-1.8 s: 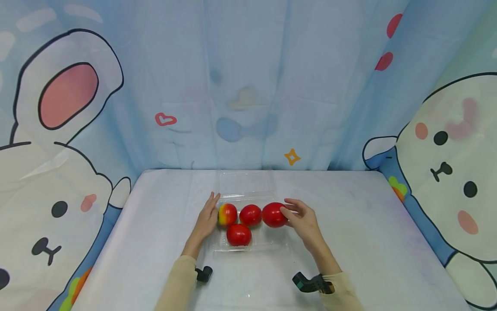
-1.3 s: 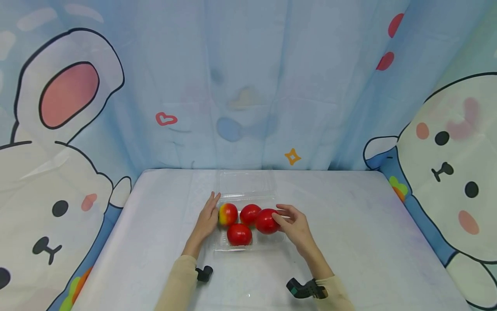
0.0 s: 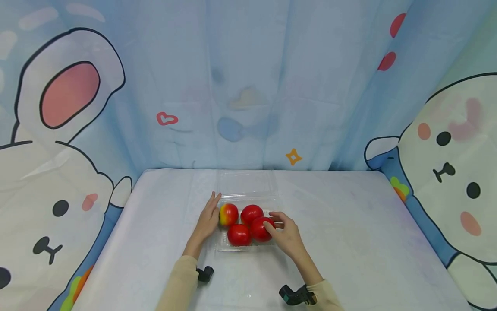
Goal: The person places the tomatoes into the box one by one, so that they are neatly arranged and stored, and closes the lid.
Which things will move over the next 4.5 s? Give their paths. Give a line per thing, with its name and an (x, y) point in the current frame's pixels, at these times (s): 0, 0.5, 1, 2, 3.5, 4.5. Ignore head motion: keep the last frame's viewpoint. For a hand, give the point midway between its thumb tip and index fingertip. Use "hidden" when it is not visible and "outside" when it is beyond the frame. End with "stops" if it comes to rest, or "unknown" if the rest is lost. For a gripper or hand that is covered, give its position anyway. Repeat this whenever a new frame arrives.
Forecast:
right hand: (280, 216) (279, 217) (277, 219) (297, 213) (297, 228) (297, 228)

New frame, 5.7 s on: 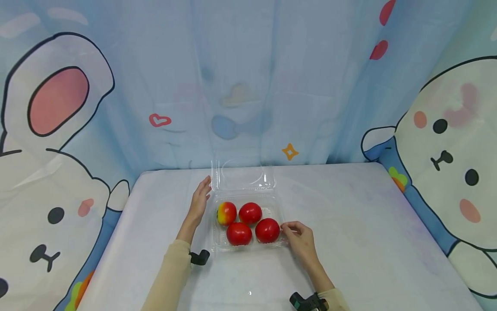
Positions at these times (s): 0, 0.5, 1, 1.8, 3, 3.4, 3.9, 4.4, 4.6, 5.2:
clear plastic hinged box lid: (244, 174) (244, 166) (245, 165) (246, 167) (246, 173) (246, 178) (246, 181) (247, 185) (247, 187) (247, 190)
left hand: (224, 180) (224, 180) (223, 181) (225, 182) (223, 187) (222, 189) (222, 192) stops

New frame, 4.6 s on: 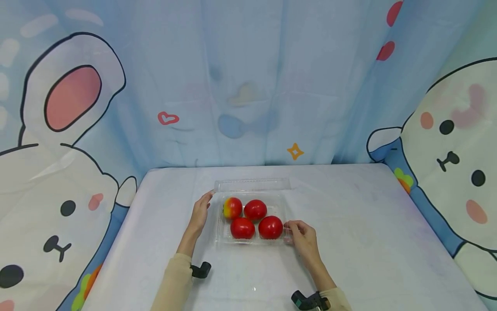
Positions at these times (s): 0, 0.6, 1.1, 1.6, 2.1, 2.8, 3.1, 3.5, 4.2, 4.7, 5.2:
clear plastic hinged box lid: (252, 185) (253, 188) (253, 188) (253, 189) (254, 196) (253, 197) (253, 196) (254, 197) (254, 202) stops

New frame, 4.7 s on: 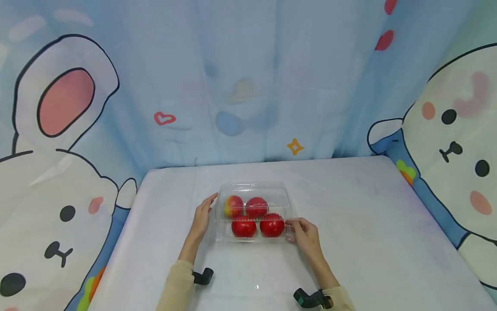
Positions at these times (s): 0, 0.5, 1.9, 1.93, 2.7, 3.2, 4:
clear plastic hinged box lid: (254, 202) (254, 202) (254, 208) (254, 208) (254, 211) stops
right hand: (302, 219) (303, 217) (303, 217) (303, 217) (305, 222) (303, 231) (303, 230)

